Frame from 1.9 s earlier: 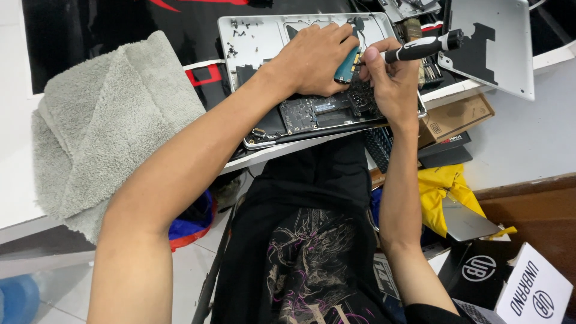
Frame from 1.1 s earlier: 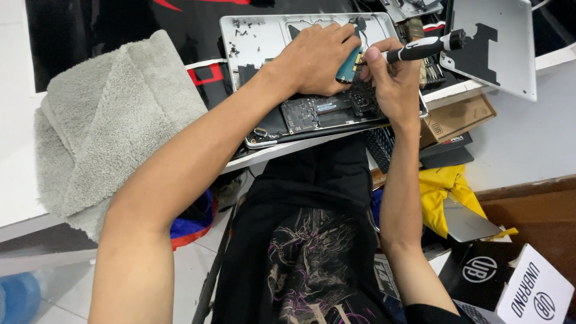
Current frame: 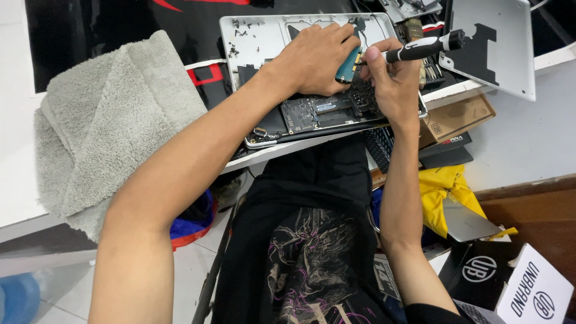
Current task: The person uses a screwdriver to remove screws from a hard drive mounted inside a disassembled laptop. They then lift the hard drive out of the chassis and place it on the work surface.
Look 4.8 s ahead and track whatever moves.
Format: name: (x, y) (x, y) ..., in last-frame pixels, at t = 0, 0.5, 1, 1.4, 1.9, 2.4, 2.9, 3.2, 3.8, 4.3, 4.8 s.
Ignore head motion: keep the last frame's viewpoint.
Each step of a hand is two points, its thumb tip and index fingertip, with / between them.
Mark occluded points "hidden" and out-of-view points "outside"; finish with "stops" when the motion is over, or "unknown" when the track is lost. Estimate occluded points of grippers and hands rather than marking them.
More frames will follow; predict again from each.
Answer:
black and white screwdriver: (415, 50) (425, 50) (420, 50) (417, 50) (417, 50) (419, 50) (419, 50) (418, 51) (419, 50) (401, 43) (398, 45)
right hand: (370, 49)/(364, 60) (382, 46)/(373, 58) (374, 48)/(368, 58) (372, 49)/(365, 60) (373, 49)/(366, 60) (375, 46)/(369, 59) (374, 47)/(368, 57) (374, 47)/(368, 58) (374, 47)/(367, 59) (358, 52)/(361, 73) (355, 53)/(357, 77)

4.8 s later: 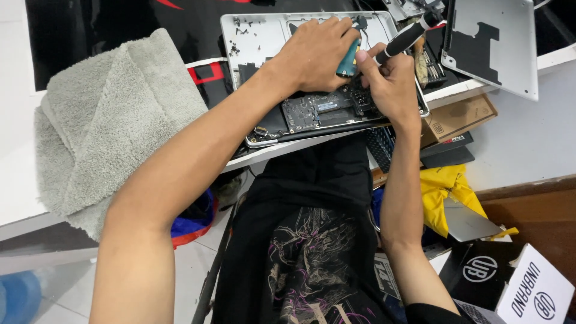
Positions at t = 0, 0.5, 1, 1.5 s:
left hand: (355, 73)/(349, 42) (354, 63)/(342, 23) (362, 67)/(338, 29) (361, 75)/(336, 36)

